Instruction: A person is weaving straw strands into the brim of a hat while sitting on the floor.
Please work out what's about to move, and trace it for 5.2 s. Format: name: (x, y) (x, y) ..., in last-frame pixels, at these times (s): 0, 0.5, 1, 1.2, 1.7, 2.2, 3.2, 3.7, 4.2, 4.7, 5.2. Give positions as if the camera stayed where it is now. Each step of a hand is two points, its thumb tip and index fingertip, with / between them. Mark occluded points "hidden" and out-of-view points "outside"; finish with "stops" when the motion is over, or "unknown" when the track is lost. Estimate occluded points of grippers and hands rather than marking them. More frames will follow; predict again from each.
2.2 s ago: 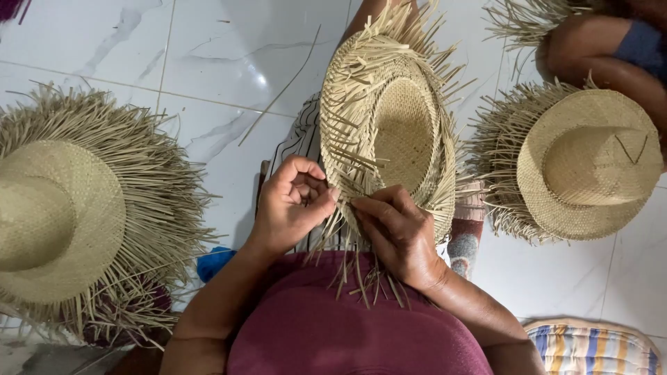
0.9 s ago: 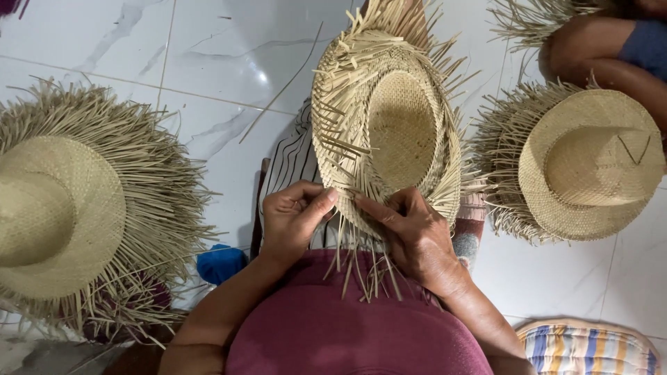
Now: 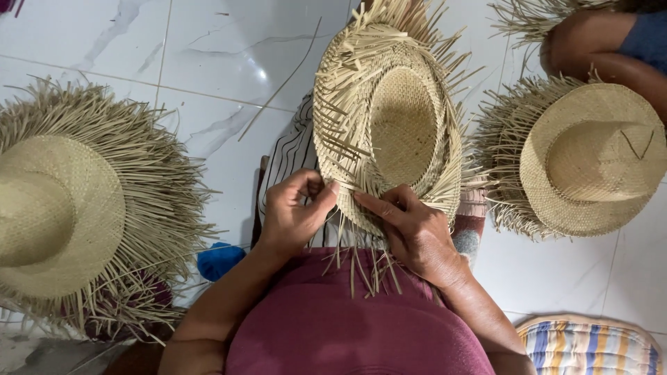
unfinished woven straw hat: (388, 127) (390, 127) (389, 125) (388, 125) (388, 125) (385, 126) (389, 125) (391, 124) (398, 128) (412, 132) (411, 130)
left hand: (336, 185)/(328, 195) (338, 186)/(336, 176) (338, 189)/(328, 164) (337, 188)/(328, 166) (338, 188)/(332, 172) (337, 188)/(333, 182) (335, 201)/(340, 177) (333, 201)/(336, 176) (339, 204)/(346, 181) (332, 343)/(356, 302) (340, 173)/(361, 177)
right hand: (380, 213)/(358, 199) (368, 208)/(354, 196) (372, 207)/(357, 197) (371, 208)/(357, 198) (377, 209)/(359, 197) (369, 210)/(357, 198) (373, 210)/(359, 199) (372, 209)/(354, 197) (371, 206)/(362, 197) (374, 192)/(372, 189) (370, 190)/(367, 182)

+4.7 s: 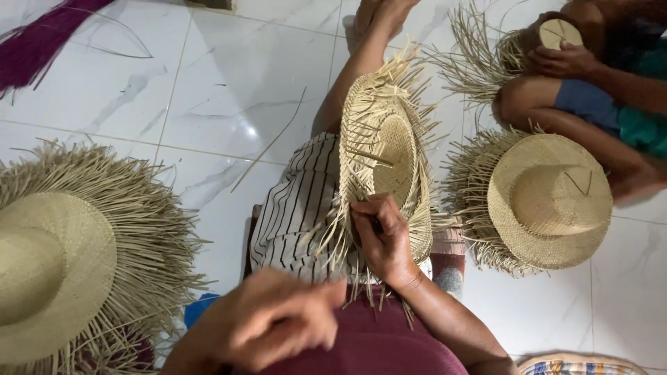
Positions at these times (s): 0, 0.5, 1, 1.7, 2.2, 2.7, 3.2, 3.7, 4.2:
unfinished woven straw hat: (386, 165) (384, 163) (378, 161) (380, 159) stops
left hand: (320, 328)/(338, 275) (327, 199)/(344, 200) (319, 203)/(333, 200) (322, 212)/(321, 210) (323, 199)/(324, 197) (331, 201)/(323, 198) (327, 206)/(325, 223) (324, 201)/(318, 198) (331, 211)/(325, 206)
right hand: (357, 217)/(355, 213) (353, 217)/(351, 209) (350, 219)/(347, 211) (350, 216)/(347, 210) (351, 216)/(347, 209) (350, 214)/(342, 205) (352, 213)/(340, 202) (358, 225)/(342, 206) (345, 220)/(343, 208)

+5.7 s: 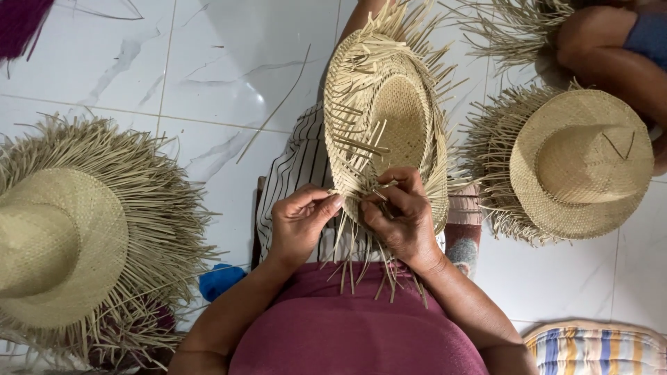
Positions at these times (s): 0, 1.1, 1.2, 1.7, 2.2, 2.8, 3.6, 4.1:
left hand: (339, 201)/(336, 198) (331, 198)/(324, 184) (328, 193)/(326, 184) (331, 190)/(326, 180) (328, 196)/(329, 186) (331, 202)/(337, 191) (339, 264)/(346, 231) (328, 177)/(338, 170)
right hand: (364, 207)/(368, 205) (361, 205)/(352, 196) (361, 205)/(352, 195) (363, 206)/(351, 198) (360, 204)/(350, 199) (364, 205)/(354, 203) (362, 194)/(363, 192) (353, 189)/(354, 184)

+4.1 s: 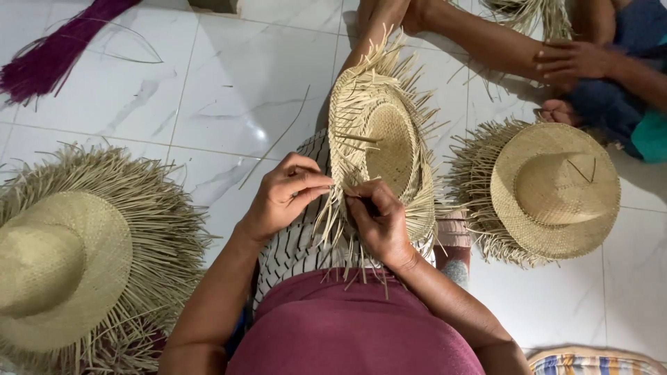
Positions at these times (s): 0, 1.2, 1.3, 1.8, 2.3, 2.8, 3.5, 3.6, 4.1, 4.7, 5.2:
left hand: (325, 187)/(334, 180) (322, 187)/(319, 183) (321, 189)/(318, 185) (334, 190)/(317, 175) (336, 190)/(326, 218) (327, 184)/(324, 188) (312, 182)/(315, 182) (325, 189)/(319, 177) (322, 188)/(319, 179) (326, 187)/(323, 179) (327, 188)/(323, 183)
right hand: (348, 201)/(348, 197) (343, 200)/(343, 196) (343, 201)/(342, 196) (341, 203)/(339, 196) (346, 207)/(337, 194) (367, 218)/(344, 197) (375, 223)/(355, 201) (376, 224)/(354, 201) (352, 209)/(338, 197) stops

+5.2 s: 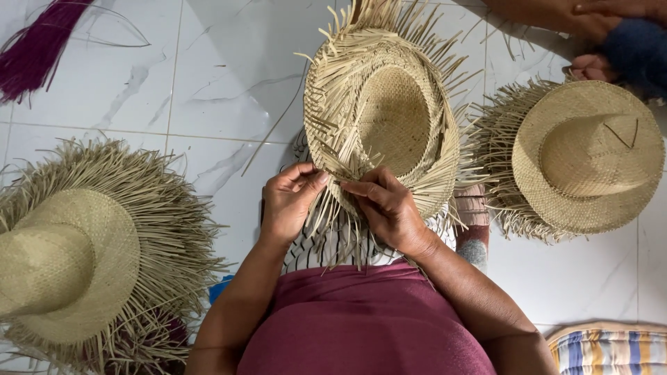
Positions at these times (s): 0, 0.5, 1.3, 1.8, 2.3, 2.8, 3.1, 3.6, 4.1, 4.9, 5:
left hand: (328, 176)/(325, 170) (322, 187)/(327, 175) (321, 190)/(326, 169) (319, 179)/(332, 177) (320, 205)/(325, 203) (326, 176)/(324, 173) (324, 177)/(323, 173) (328, 177)/(326, 175) (326, 179)/(318, 153) (328, 173)/(328, 180) (325, 174)/(325, 179)
right hand: (359, 193)/(343, 185) (363, 198)/(347, 193) (352, 194)/(345, 186) (354, 190)/(348, 182) (355, 189)/(350, 183) (355, 187)/(349, 181) (354, 188)/(349, 182) (353, 191)/(348, 184) (354, 191)/(343, 181) (366, 206)/(347, 189) (381, 217)/(360, 194)

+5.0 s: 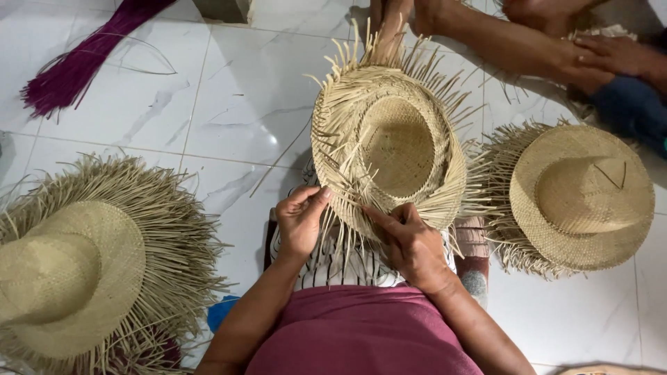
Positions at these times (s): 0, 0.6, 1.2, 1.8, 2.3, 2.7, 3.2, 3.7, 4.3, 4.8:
left hand: (333, 189)/(333, 194) (333, 185)/(335, 190) (337, 180)/(334, 184) (338, 184)/(337, 181) (342, 186)/(338, 184) (342, 188)/(337, 189) (339, 203)/(346, 189) (340, 206)/(345, 192) (324, 195)/(341, 190) (334, 204)/(335, 199)
right hand: (384, 232)/(365, 210) (388, 230)/(368, 210) (409, 222)/(396, 211) (367, 207)/(354, 197) (371, 208)/(354, 199) (367, 205)/(357, 197) (368, 211)/(358, 202) (367, 213)/(359, 205) (366, 207)/(363, 202) (361, 208)/(358, 202)

